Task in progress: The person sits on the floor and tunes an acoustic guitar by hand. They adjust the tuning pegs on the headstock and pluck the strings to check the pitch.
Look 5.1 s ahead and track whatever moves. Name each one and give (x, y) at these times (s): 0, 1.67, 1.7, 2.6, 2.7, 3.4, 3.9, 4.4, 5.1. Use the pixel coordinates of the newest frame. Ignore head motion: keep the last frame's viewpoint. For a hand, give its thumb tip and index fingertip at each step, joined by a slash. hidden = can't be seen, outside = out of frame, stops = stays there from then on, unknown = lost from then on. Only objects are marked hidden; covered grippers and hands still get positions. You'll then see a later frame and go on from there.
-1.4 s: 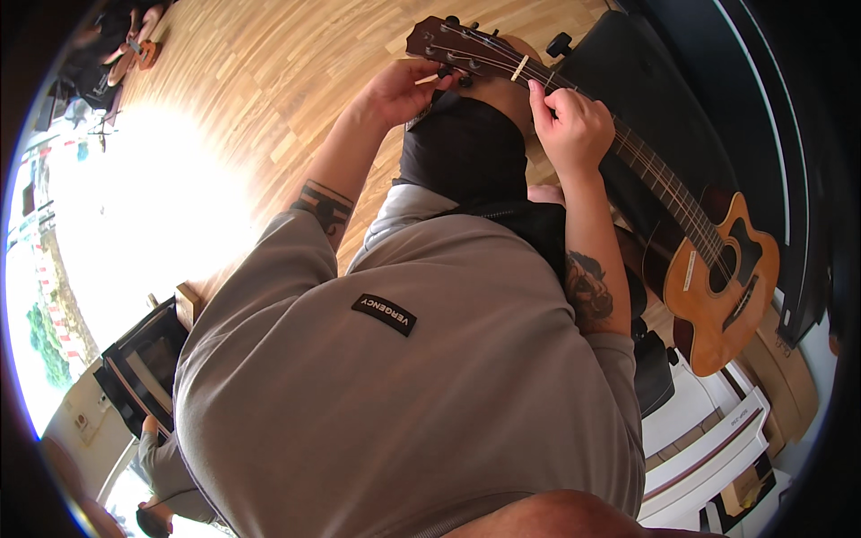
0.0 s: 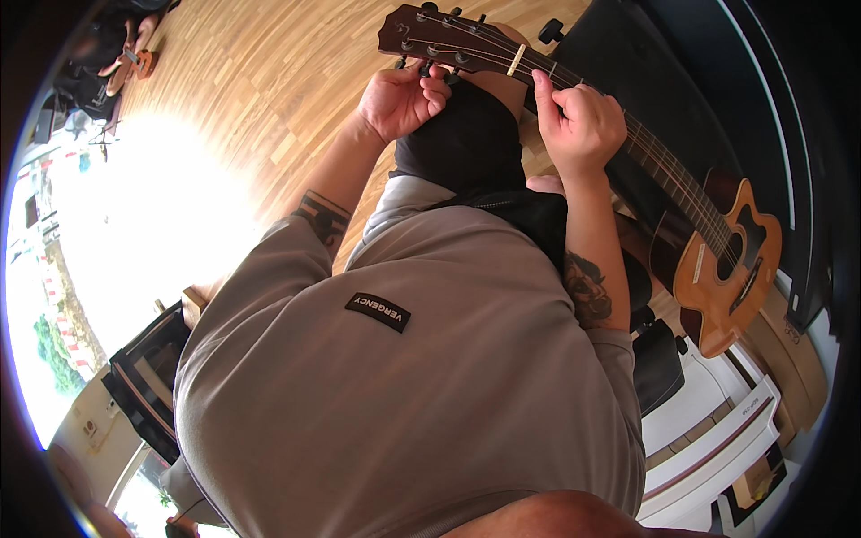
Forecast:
left hand: (418, 59)/(430, 64) (429, 97)/(427, 108) (431, 98)/(428, 109) (430, 108)/(427, 109) (429, 107)/(425, 107) (439, 67)/(447, 65) (423, 63)/(442, 63) (425, 64)/(449, 74) (436, 75)/(436, 77)
right hand: (531, 73)/(559, 110) (518, 104)/(543, 131) (519, 105)/(543, 132) (518, 107)/(543, 135) (518, 106)/(544, 133) (533, 82)/(558, 112) (540, 74)/(564, 105) (534, 79)/(561, 110) (528, 85)/(553, 111)

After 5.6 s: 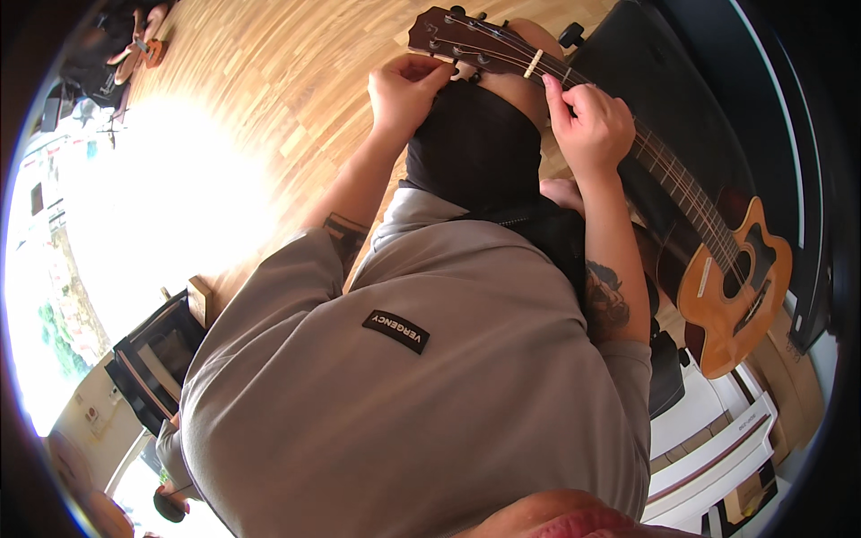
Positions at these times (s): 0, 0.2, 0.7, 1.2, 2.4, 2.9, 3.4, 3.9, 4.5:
acoustic guitar: (716, 242) (713, 238) (713, 237) (716, 242) (717, 246) (713, 238) (707, 222) (709, 228) (713, 237)
left hand: (446, 68)/(438, 64) (452, 76)/(443, 68) (455, 73)/(447, 69) (454, 76)/(445, 69) (438, 64)/(429, 63) (462, 62)/(452, 60) (460, 58)/(466, 70) (458, 58)/(458, 68) (461, 57)/(457, 64)

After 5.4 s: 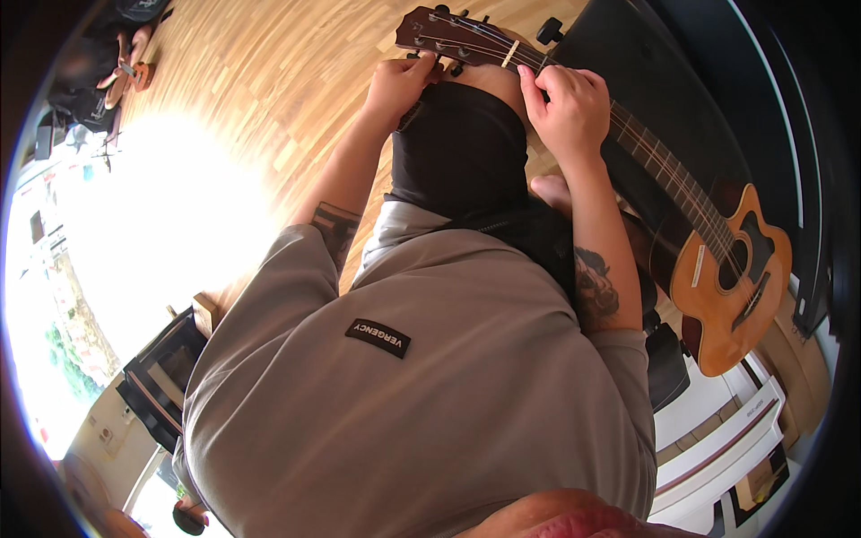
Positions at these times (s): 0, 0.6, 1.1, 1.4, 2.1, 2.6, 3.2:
left hand: (436, 54)/(438, 66) (430, 58)/(431, 70) (438, 64)/(423, 56) (438, 62)/(424, 57) (440, 60)/(423, 57) (442, 69)/(429, 64) (436, 65)/(429, 72)

